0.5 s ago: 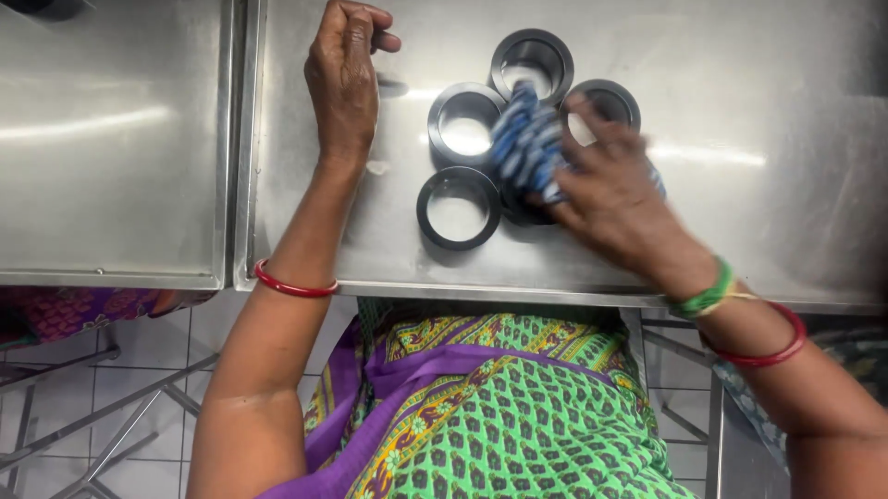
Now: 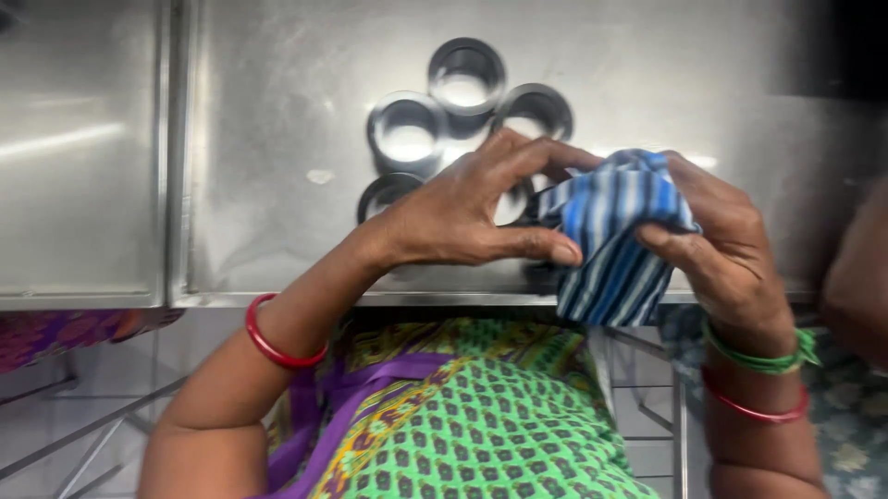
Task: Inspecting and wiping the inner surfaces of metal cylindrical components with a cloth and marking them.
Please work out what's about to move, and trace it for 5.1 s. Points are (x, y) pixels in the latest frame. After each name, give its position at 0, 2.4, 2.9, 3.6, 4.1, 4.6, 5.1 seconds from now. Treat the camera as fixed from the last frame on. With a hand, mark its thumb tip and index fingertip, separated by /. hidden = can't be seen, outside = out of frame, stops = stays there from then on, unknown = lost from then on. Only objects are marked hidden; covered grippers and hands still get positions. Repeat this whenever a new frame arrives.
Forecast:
blue striped cloth: (617, 233) (538, 161) (416, 112) (450, 182) (456, 126) (451, 180) (449, 130)
black metal cylindrical sleeve: (391, 201) (353, 211) (378, 148) (383, 97) (371, 41) (372, 57) (324, 50)
left hand: (577, 250)/(585, 165) (326, 196)/(341, 215) (385, 123)/(418, 122) (346, 111)/(370, 125) (404, 100)/(432, 122) (411, 70)/(426, 81) (338, 97)/(390, 82)
right hand: (645, 232)/(618, 215) (642, 151)/(605, 156) (401, 111)/(410, 92) (430, 187)/(436, 164) (425, 125)/(444, 112) (437, 89)/(448, 138) (437, 104)/(431, 123)

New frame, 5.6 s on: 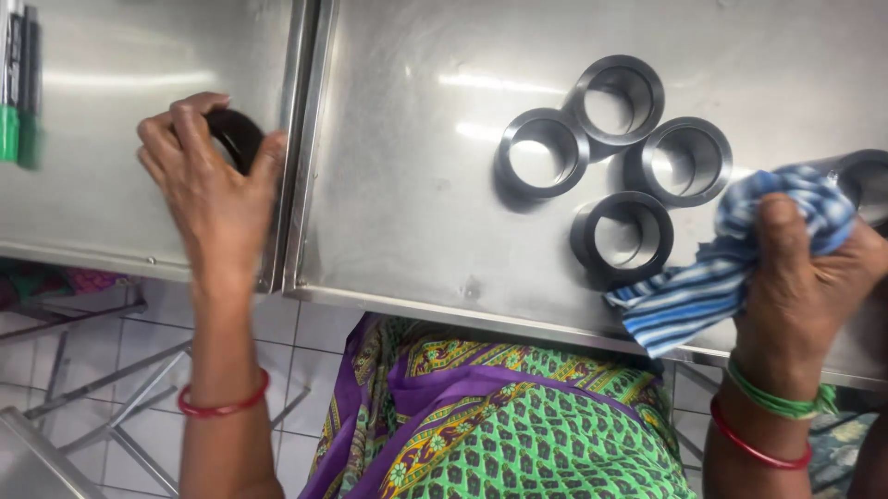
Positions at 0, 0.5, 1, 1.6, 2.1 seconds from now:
blue striped cloth: (742, 256) (718, 246) (516, 211) (560, 247) (550, 271)
black metal cylindrical sleeve: (233, 143) (204, 59) stops
black metal cylindrical sleeve: (541, 154) (531, 145) (546, 204) (574, 318) (521, 258)
left hand: (290, 147)/(212, 110) (540, 226)/(529, 181) (466, 162)/(482, 183) (481, 203)/(531, 229) (472, 171)/(516, 201)
right hand: (775, 194)/(752, 199) (755, 205)/(723, 238) (525, 222)/(563, 184) (602, 192)/(565, 225) (617, 182)/(553, 216)

